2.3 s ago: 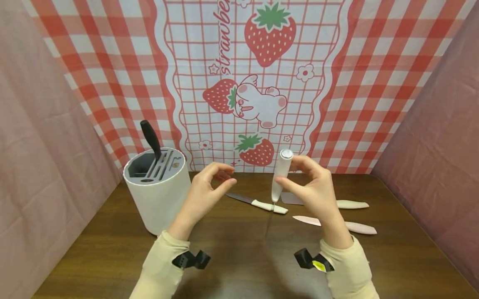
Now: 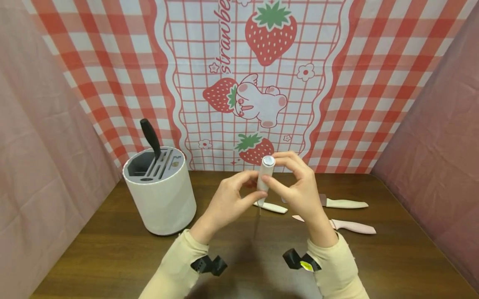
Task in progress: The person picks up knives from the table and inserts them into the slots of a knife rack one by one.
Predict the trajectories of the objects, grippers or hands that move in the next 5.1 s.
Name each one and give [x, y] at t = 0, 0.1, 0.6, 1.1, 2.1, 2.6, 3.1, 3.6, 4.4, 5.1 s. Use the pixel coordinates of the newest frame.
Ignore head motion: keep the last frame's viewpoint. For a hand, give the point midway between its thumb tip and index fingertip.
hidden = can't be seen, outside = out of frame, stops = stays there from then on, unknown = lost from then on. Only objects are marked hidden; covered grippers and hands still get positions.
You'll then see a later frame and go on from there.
large white-handled knife with steel end cap: [261, 199] [260, 200] [258, 201] [255, 202] [242, 195] [233, 188] [225, 182] [213, 174] [193, 165] [178, 161]
left hand: [270, 185] [269, 185] [268, 188] [265, 187] [248, 177] [237, 171] [228, 166] [215, 159] [190, 152] [171, 148]
right hand: [270, 172] [269, 172] [272, 172] [275, 172] [289, 174] [297, 178] [302, 183] [304, 188] [315, 196] [327, 203]

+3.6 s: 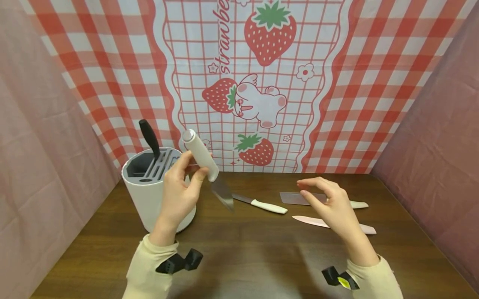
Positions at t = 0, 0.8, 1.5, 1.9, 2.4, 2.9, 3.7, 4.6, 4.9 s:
large white-handled knife with steel end cap: [213, 174] [192, 166] [177, 162] [167, 160] [155, 157] [144, 156] [124, 156] [100, 158] [95, 159]
left hand: [214, 160] [189, 153] [170, 149] [156, 147] [141, 146] [128, 145] [104, 146] [75, 148] [70, 149]
right hand: [303, 188] [315, 197] [327, 203] [331, 207] [333, 210] [336, 213] [340, 219] [343, 222] [344, 223]

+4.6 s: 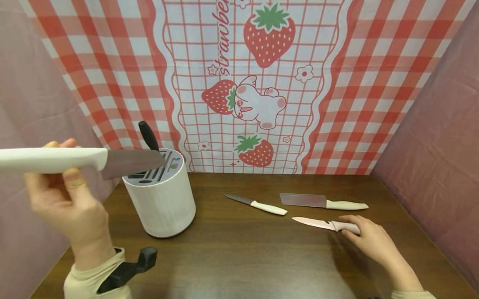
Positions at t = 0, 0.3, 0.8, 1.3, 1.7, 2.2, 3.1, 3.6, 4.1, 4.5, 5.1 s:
large white-handled knife with steel end cap: [100, 159] [95, 161] [92, 161] [100, 162] [108, 162] [116, 162] [129, 159] [137, 161] [142, 162] [147, 164] [148, 165]
left hand: [75, 150] [70, 151] [69, 152] [82, 151] [91, 151] [101, 150] [119, 149] [130, 149] [138, 153] [145, 157] [147, 158]
right hand: [343, 223] [344, 224] [345, 224] [347, 225] [348, 225] [350, 226] [354, 227] [363, 227] [366, 228] stops

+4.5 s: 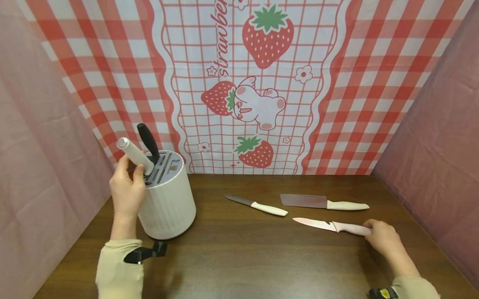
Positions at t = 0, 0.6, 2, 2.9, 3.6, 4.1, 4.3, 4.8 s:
pink knife: [334, 226] [334, 225] [332, 215] [324, 205] [317, 196] [310, 201] [309, 202] [308, 205]
left hand: [145, 159] [146, 160] [143, 156] [140, 160] [145, 161] [160, 163] [168, 165] [191, 172]
right hand: [368, 230] [368, 230] [365, 213] [351, 196] [343, 182] [327, 177] [323, 176] [311, 175]

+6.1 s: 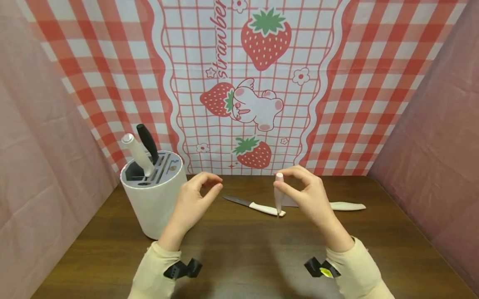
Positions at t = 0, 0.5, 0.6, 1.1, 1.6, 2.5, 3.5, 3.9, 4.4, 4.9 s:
pink knife: [278, 208] [266, 207] [264, 207] [258, 206] [256, 207] [254, 208] [248, 204] [240, 201] [230, 194] [219, 187]
left hand: [226, 182] [242, 188] [244, 189] [258, 196] [262, 197] [261, 199] [254, 196] [247, 192] [236, 185] [223, 178]
right hand: [279, 179] [269, 176] [266, 177] [261, 178] [261, 180] [262, 180] [272, 180] [276, 182] [279, 186] [281, 191]

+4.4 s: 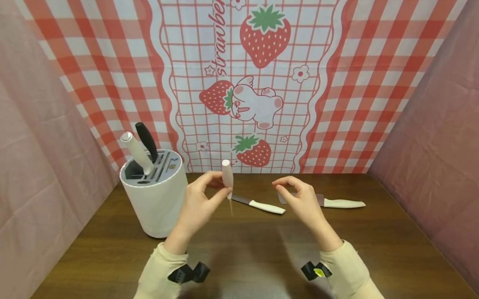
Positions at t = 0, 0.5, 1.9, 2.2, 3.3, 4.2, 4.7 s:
pink knife: [229, 192] [218, 185] [179, 157] [172, 155] [152, 148] [147, 147] [152, 147]
left hand: [235, 183] [222, 176] [177, 151] [169, 148] [150, 140] [148, 139] [155, 143]
right hand: [279, 184] [281, 189] [280, 203] [279, 205] [279, 207] stops

